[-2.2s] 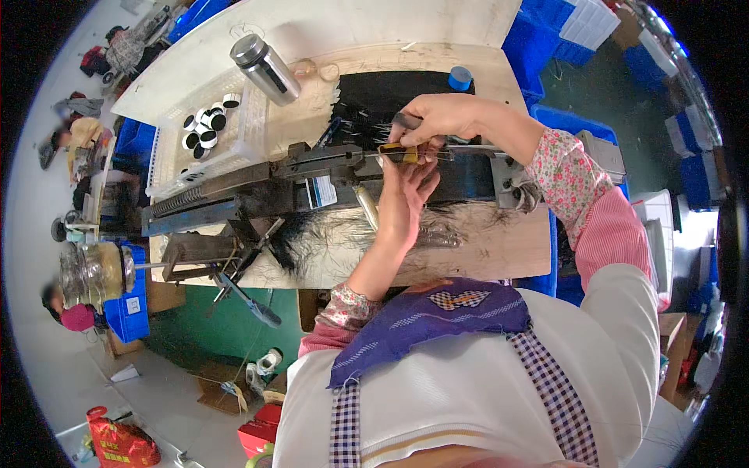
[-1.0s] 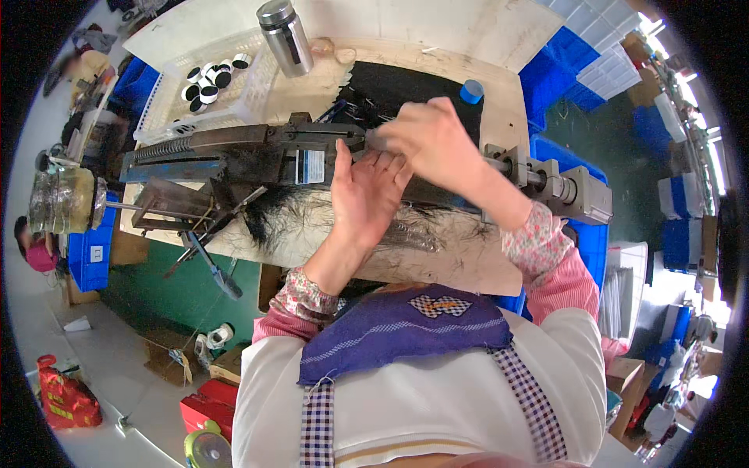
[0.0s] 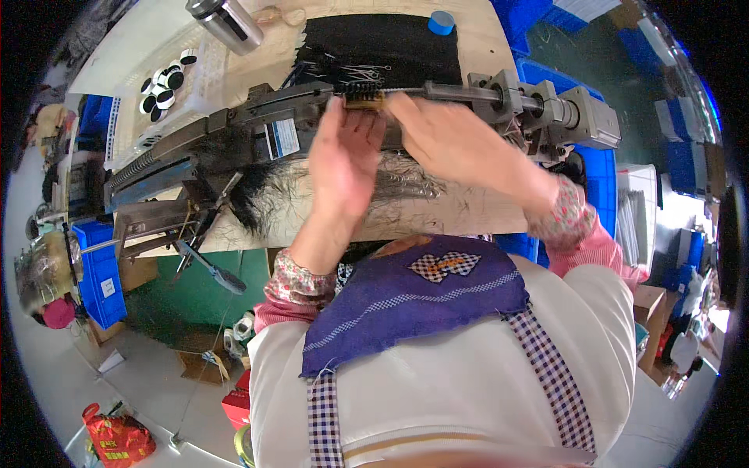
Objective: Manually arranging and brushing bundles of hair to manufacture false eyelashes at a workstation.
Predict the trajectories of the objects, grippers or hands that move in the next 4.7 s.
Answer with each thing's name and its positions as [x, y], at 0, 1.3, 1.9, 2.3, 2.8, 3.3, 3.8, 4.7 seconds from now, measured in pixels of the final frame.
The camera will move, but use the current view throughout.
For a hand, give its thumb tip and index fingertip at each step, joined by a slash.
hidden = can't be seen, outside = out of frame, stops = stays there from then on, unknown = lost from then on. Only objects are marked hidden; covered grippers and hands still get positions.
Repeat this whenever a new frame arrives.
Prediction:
small yellow bristle trough: [364, 102] [404, 122] [404, 122] [404, 122] [404, 122] [404, 122] [393, 121] [467, 185]
small flat metal plate: hidden [406, 112] [396, 102] [359, 49] [393, 89] [351, 87] [395, 153] [476, 170]
pale metal clamp lever: [338, 149] [338, 149] [325, 122] [258, 162] [258, 162] [253, 165] [338, 153] [338, 153]
looped wire brush stem: [372, 90] hidden [371, 94] [340, 42] hidden hidden hidden hidden
looped wire brush stem: hidden [383, 143] [302, 105] [367, 185] [380, 90] [337, 88] [380, 91] [380, 91]
left hand: [335, 99]/[356, 95] [395, 182]/[396, 175] [317, 129]/[342, 143] [354, 203]/[365, 197] [369, 103]/[363, 104] [262, 135]/[290, 130] [250, 192]/[268, 193] [378, 90]/[389, 109]
right hand: [409, 131]/[400, 108] [397, 117]/[386, 105] [418, 103]/[408, 91] [386, 52]/[379, 49] [398, 97]/[397, 84] [351, 96]/[348, 85] [405, 147]/[387, 135] [471, 169]/[468, 159]

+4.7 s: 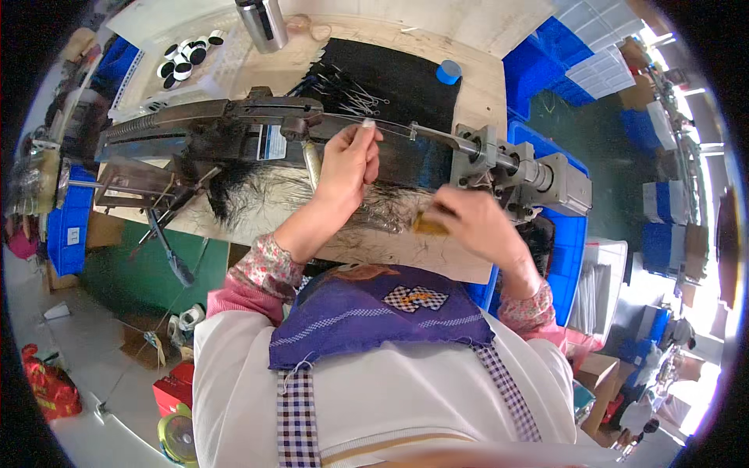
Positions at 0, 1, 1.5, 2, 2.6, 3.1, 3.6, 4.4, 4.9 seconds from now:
small yellow bristle trough: [431, 223] [352, 117] [349, 120] [351, 118] [347, 115] [337, 112] [388, 149] stops
small flat metal plate: [442, 211] [405, 72] [349, 110] [355, 108] [371, 79] hidden hidden [490, 163] [434, 148]
blue-handled feeder lever: [178, 268] [178, 268] [178, 268] [178, 268] [178, 268] [178, 268] [178, 268] [162, 221] [183, 260]
looped wire brush stem: hidden hidden hidden hidden hidden hidden hidden [445, 175] [329, 170]
left hand: [370, 120]/[375, 139] [308, 110]/[373, 112] [301, 116]/[360, 109] [310, 109]/[363, 109] [300, 117]/[351, 114] [299, 109]/[349, 108] [371, 153]/[384, 151] [214, 228]/[177, 218] [315, 192]/[327, 189]
right hand: [438, 209]/[437, 199] [400, 76]/[403, 66] [366, 112]/[358, 106] [372, 111]/[366, 104] [381, 82]/[381, 69] [362, 126]/[371, 120] [381, 206]/[377, 193] [466, 156]/[465, 150] [408, 128]/[406, 117]

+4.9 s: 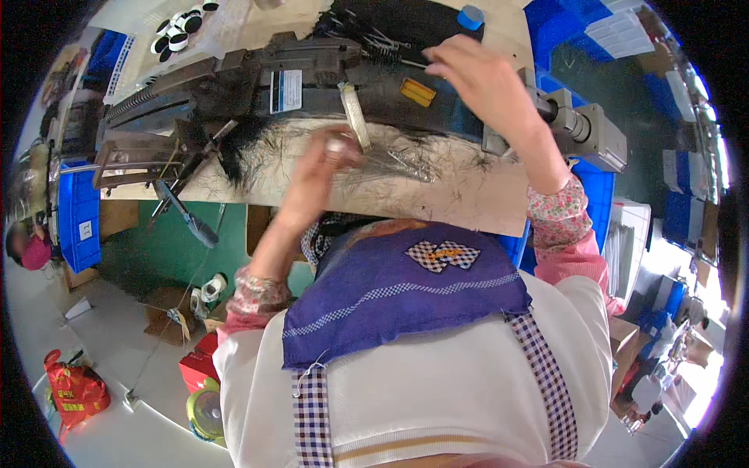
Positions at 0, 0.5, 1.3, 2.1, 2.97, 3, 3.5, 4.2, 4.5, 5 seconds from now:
small yellow bristle trough: [418, 92] [418, 92] [418, 92] hidden [454, 184] [457, 186] [379, 56] [365, 56] [369, 63] [372, 60]
small flat metal plate: [467, 90] [409, 81] [386, 56] [372, 103] [459, 171] [462, 173] [437, 135] [390, 77] [367, 52] [369, 41]
pale metal clamp lever: [355, 116] [263, 107] [249, 112] [340, 120] [337, 103] stops
looped wire brush stem: [356, 114] [209, 138] [368, 54] hidden [401, 64] stops
left hand: [338, 140]/[350, 137] [209, 148]/[225, 140] [344, 64]/[350, 55] [323, 126]/[324, 134] [411, 68]/[416, 84] [397, 64]/[404, 78] [378, 64]/[393, 80] [323, 58]/[393, 55] [314, 62]/[383, 56] [310, 63]/[379, 52]
right hand: [437, 70]/[433, 59] [423, 83]/[422, 75] [390, 63]/[386, 53] [385, 98]/[365, 83] [456, 171]/[460, 157] [462, 176]/[465, 162] [397, 57]/[389, 52] [392, 70]/[376, 50] [388, 53]/[382, 50] [380, 45]/[371, 38]

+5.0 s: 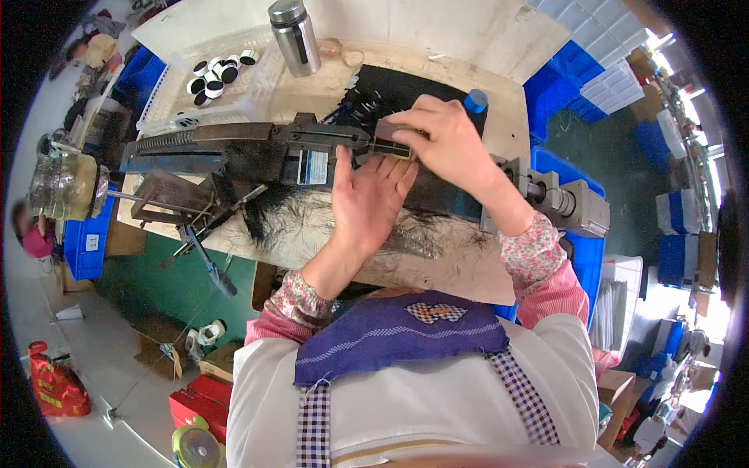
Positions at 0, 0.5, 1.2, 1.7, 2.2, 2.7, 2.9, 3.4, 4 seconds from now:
small yellow bristle trough: [392, 149] [385, 144] [420, 173] stops
small flat metal plate: [391, 130] hidden hidden [440, 220] [504, 193] [433, 155] [424, 167] [413, 155] [398, 141]
pale metal clamp lever: [363, 189] [363, 189] [363, 189] [363, 189] [363, 189] [363, 189] [362, 169] [355, 191] [355, 191]
blue-handled feeder lever: [220, 278] [220, 278] [220, 278] [177, 276] [215, 283] stops
looped wire brush stem: [416, 151] [416, 151] [416, 151] [416, 151] [416, 151] [408, 147] [401, 152] [415, 96] hidden
looped wire brush stem: hidden hidden hidden hidden [445, 205] [387, 172] [350, 141] [444, 187] [375, 140]
left hand: [340, 145]/[398, 140] [339, 149]/[389, 145] [404, 163]/[414, 168] [185, 280]/[154, 275] [385, 252]/[362, 188] [390, 207]/[397, 220] [371, 185]/[386, 209] [422, 198]/[423, 199] [357, 184]/[362, 178]
right hand: [401, 135]/[393, 127] [411, 156]/[414, 141] [414, 256]/[413, 246] [435, 228]/[443, 222] [472, 190]/[473, 186] [445, 163]/[435, 155] [440, 170]/[432, 162] [436, 115]/[435, 108] [388, 143]/[387, 135]

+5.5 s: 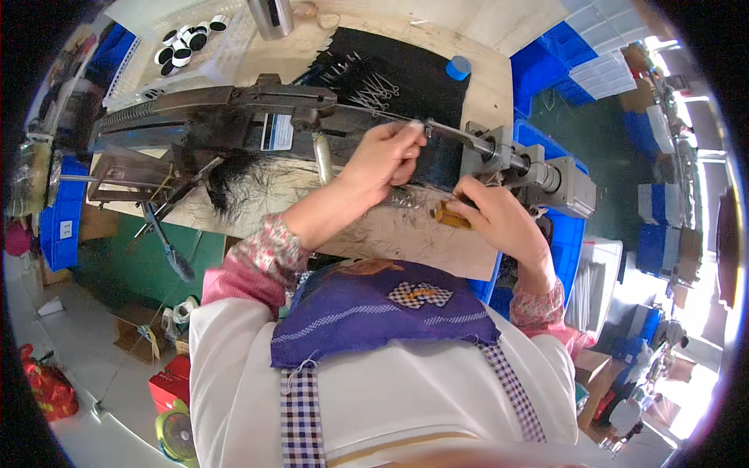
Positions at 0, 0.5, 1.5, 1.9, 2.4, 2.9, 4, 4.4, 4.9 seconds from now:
small yellow bristle trough: [452, 215] [418, 86] [383, 108] [359, 101] [368, 108] [369, 107] [383, 123] [419, 142] [419, 142]
small flat metal plate: [465, 201] [448, 73] [378, 102] [353, 114] [369, 98] [373, 95] [403, 189] [410, 213] [570, 205]
blue-handled feeder lever: [178, 262] [178, 262] [178, 262] [178, 262] [178, 262] [178, 262] [178, 262] [178, 262] [156, 249]
left hand: [420, 123]/[420, 144] [411, 115]/[414, 134] [351, 96]/[406, 101] [327, 102]/[392, 106] [324, 102]/[379, 101] [317, 95]/[378, 96] [362, 118]/[375, 119] [307, 239]/[339, 191] [167, 247]/[135, 247]
right hand: [455, 205]/[463, 199] [433, 76]/[426, 65] [388, 99]/[380, 100] [388, 118]/[371, 99] [389, 103]/[382, 96] [386, 98]/[378, 89] [420, 190]/[424, 174] [397, 220]/[406, 214] [540, 187]/[542, 182]

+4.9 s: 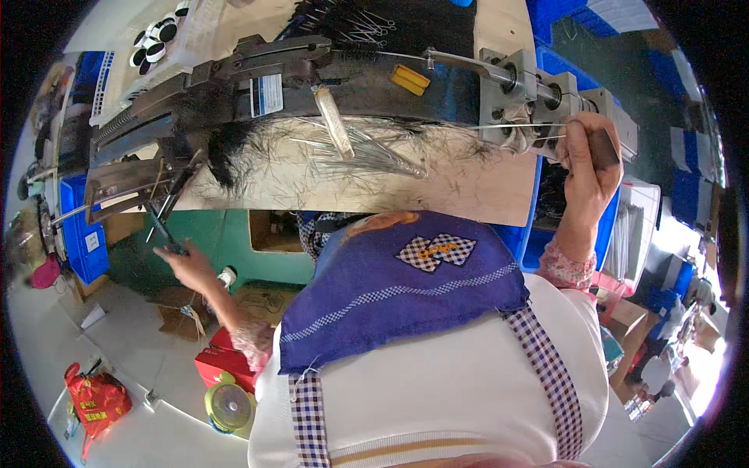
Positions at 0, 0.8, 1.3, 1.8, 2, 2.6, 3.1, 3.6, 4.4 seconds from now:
small yellow bristle trough: [410, 80] [410, 80] [410, 80] [410, 80] [413, 80] [420, 82] [423, 82] [440, 122] [506, 76]
small flat metal plate: [603, 149] [399, 59] [389, 52] [377, 44] [341, 48] [350, 85] [410, 95] [464, 109] [541, 67]
pale metal clamp lever: [335, 123] [320, 93] [229, 130] [229, 130] [234, 125] [315, 121] stops
blue-handled feeder lever: [172, 245] [186, 260] [186, 260] [186, 260] [186, 260] [186, 260] [167, 247] [202, 238] [202, 238]
looped wire brush stem: [383, 54] [369, 50] outside hidden hidden hidden hidden hidden hidden
looped wire brush stem: [529, 130] [309, 81] [402, 124] [359, 40] [321, 47] [348, 50] [372, 54] stops
left hand: [183, 238]/[153, 247] [346, 112]/[370, 133] [392, 140]/[390, 142] [336, 57]/[345, 47] [296, 111]/[297, 96] [324, 129]/[323, 133] [172, 229]/[160, 234] [203, 144]/[228, 143] [387, 54]/[399, 75]
right hand: [566, 126]/[568, 119] [414, 64]/[403, 52] [385, 12]/[386, 2] [371, 53]/[377, 42] [335, 56]/[334, 40] [361, 81]/[346, 65] [423, 77]/[433, 66] [436, 111]/[454, 110] [505, 51]/[502, 60]

